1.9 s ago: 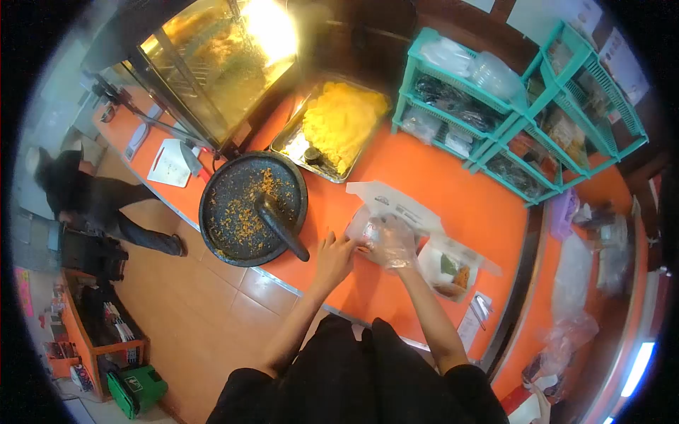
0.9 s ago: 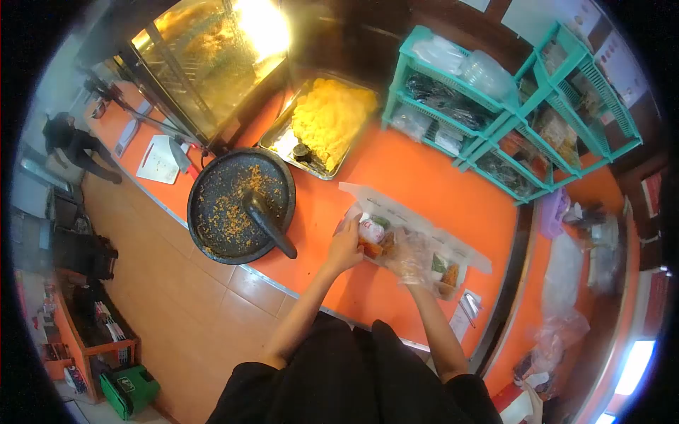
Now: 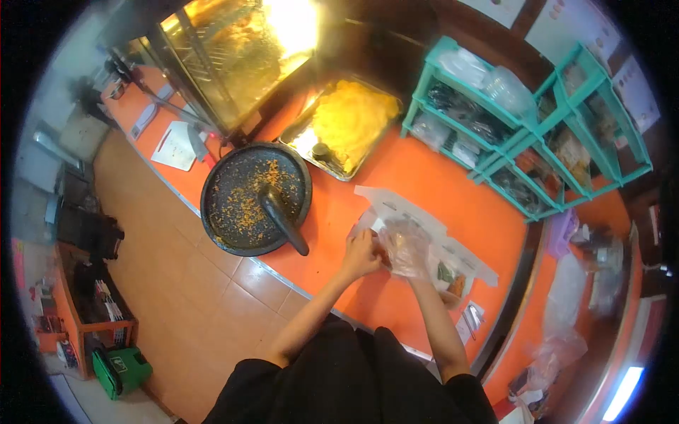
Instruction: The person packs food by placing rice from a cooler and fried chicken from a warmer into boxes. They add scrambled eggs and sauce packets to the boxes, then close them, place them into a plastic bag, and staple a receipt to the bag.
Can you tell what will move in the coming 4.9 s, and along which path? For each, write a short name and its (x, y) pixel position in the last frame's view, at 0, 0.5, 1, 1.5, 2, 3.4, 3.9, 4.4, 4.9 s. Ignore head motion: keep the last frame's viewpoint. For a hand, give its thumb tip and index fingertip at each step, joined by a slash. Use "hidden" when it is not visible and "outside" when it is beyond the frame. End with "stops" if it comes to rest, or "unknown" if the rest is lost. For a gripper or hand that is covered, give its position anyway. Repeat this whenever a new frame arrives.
black serving spoon: (323, 154) (315, 150) (306, 148) (373, 97) (350, 113) (329, 123) (351, 146) (380, 113) (359, 100)
left hand: (379, 257)/(374, 237) (321, 292)/(325, 282) (316, 276)/(319, 268) (254, 226)/(261, 220) (272, 139)/(271, 129) (278, 144)/(280, 138) stops
right hand: (384, 231)/(387, 222) (323, 150)/(326, 146) (314, 145)/(317, 141) (371, 103)/(376, 103) (342, 119)/(347, 117) (325, 126)/(328, 126) (345, 150)/(351, 151) (372, 119)/(376, 119) (357, 109)/(364, 107)

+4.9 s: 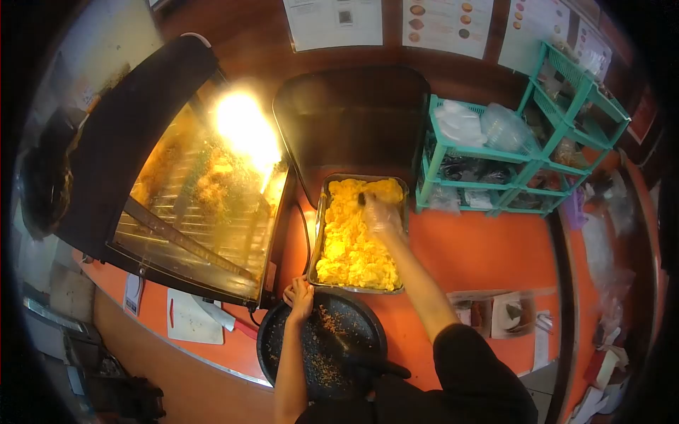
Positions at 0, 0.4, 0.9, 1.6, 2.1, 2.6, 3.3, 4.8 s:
black serving spoon: (363, 199) (393, 184) (392, 197) (394, 188) (438, 316) (449, 329) (399, 197) (476, 282)
right hand: (367, 210)/(371, 204) (394, 202)/(400, 185) (390, 204)/(399, 209) (392, 205)/(393, 189) (438, 310)/(433, 313) (451, 340)/(463, 315) (410, 203)/(415, 186) (493, 274)/(475, 282)

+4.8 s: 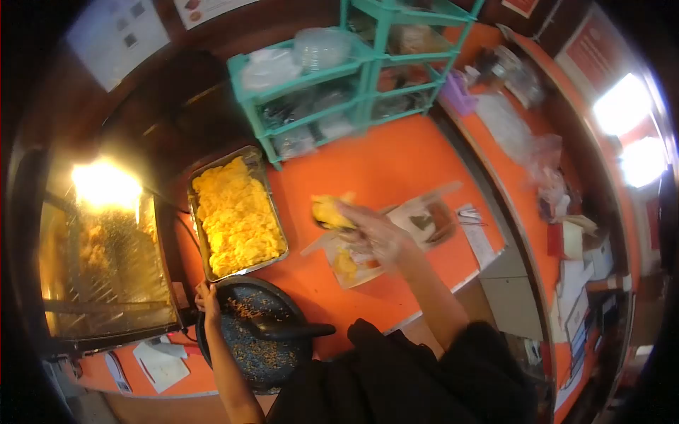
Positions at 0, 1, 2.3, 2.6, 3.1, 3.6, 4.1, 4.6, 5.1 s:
black serving spoon: (330, 217) (403, 229) (257, 165) (254, 163) (338, 211) (357, 211) (249, 157) (254, 163) (239, 162)
right hand: (341, 202)/(334, 217) (413, 239)/(410, 219) (256, 166)/(244, 162) (251, 166)/(249, 162) (308, 224)/(319, 215) (338, 244)/(350, 220) (244, 161)/(242, 147) (250, 160)/(251, 157) (223, 161)/(242, 160)

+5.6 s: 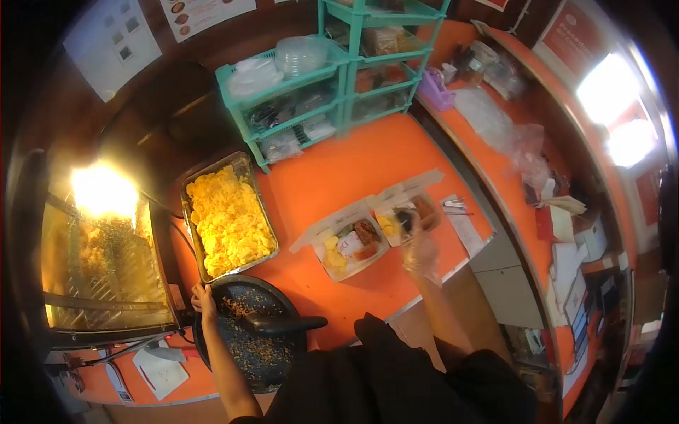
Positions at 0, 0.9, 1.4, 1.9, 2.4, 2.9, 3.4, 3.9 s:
black serving spoon: (404, 219) (233, 228) (239, 226) stops
dark transparent tray lid: (170, 125) (170, 125) (170, 125) (170, 131) (193, 207) (221, 222) stops
sliding glass warmer door: hidden hidden hidden (92, 354) (92, 354) (92, 354) (91, 350) (94, 324)
left hand: (208, 284)/(204, 279) (255, 317)/(254, 289) (175, 339)/(171, 318) (186, 373)/(187, 368) (110, 358)/(108, 343) (113, 352)/(109, 346) (142, 357)/(138, 347) (84, 358)/(79, 359)
right hand: (394, 240)/(404, 216) (230, 269)/(227, 249) (239, 363)/(220, 352) (148, 98)/(138, 83) (207, 257)/(196, 255) (149, 359)/(134, 360) (123, 346)/(122, 341) (115, 389)/(104, 377)

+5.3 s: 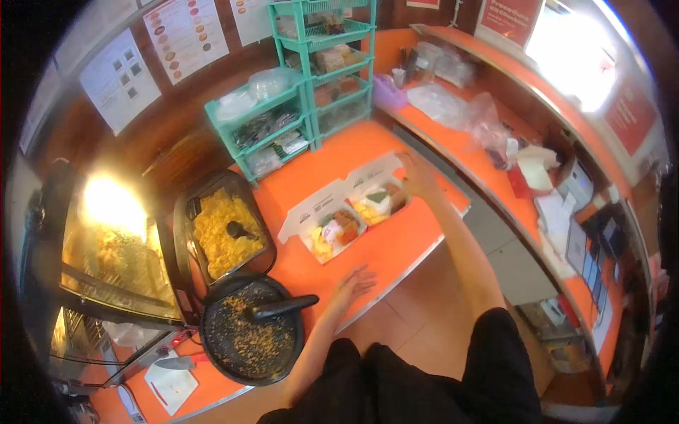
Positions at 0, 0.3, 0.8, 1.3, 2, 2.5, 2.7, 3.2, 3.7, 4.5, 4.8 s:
white and red paper takeaway box: (379, 196) (379, 192) (386, 209) (376, 227) (380, 217) (382, 218) (381, 217) (381, 221) (382, 225) (385, 224) (388, 211)
left hand: (355, 275)/(360, 266) (341, 240)/(333, 239) (390, 248)/(382, 234) (367, 232)/(358, 239) (356, 208)/(351, 206) (360, 202)/(359, 205) (357, 203)/(357, 206) (354, 210)/(354, 210) (394, 201)/(387, 205) (402, 216)/(379, 206) (406, 209)/(384, 192)
right hand: (402, 174)/(400, 157) (393, 161)/(388, 148) (403, 221)/(393, 197) (393, 213)/(405, 216) (399, 197)/(398, 191) (393, 192)/(395, 194) (394, 189)/(396, 193) (391, 192)/(392, 192) (399, 173)/(400, 175) (405, 104)/(403, 103) (403, 101)/(404, 100)

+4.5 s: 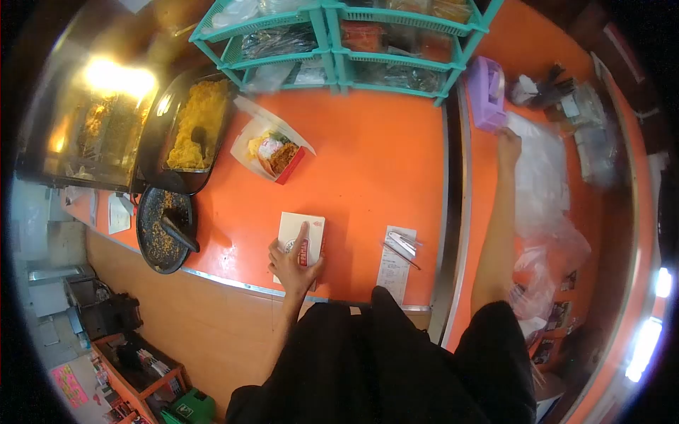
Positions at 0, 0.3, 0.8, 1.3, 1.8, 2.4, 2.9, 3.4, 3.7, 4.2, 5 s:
white and red paper takeaway box: (271, 147) (271, 147) (271, 147) (271, 147) (275, 171) (297, 167) (301, 158) stops
white and red paper takeaway box: (300, 246) (317, 238) (316, 238) (302, 244) (275, 251) stops
paper-wrapped rice portion: (271, 147) (271, 147) (271, 147) (271, 147) (273, 172) hidden hidden hidden hidden hidden hidden
left hand: (322, 257)/(304, 228) (335, 253)/(322, 218) (337, 252)/(324, 214) (322, 262)/(312, 223) (260, 207)/(253, 200) (258, 183)/(260, 197) (249, 188)/(244, 177) (249, 188)/(243, 177) (251, 186)/(251, 178) stops
right hand: (498, 128)/(499, 126) (497, 123)/(502, 125) (348, 223)/(355, 220) (323, 194)/(340, 162) (259, 204)/(252, 161) (302, 161)/(321, 173) (312, 161)/(320, 152) (308, 179)/(322, 149) (316, 171)/(330, 144) (314, 170)/(329, 141) (304, 174)/(320, 147)

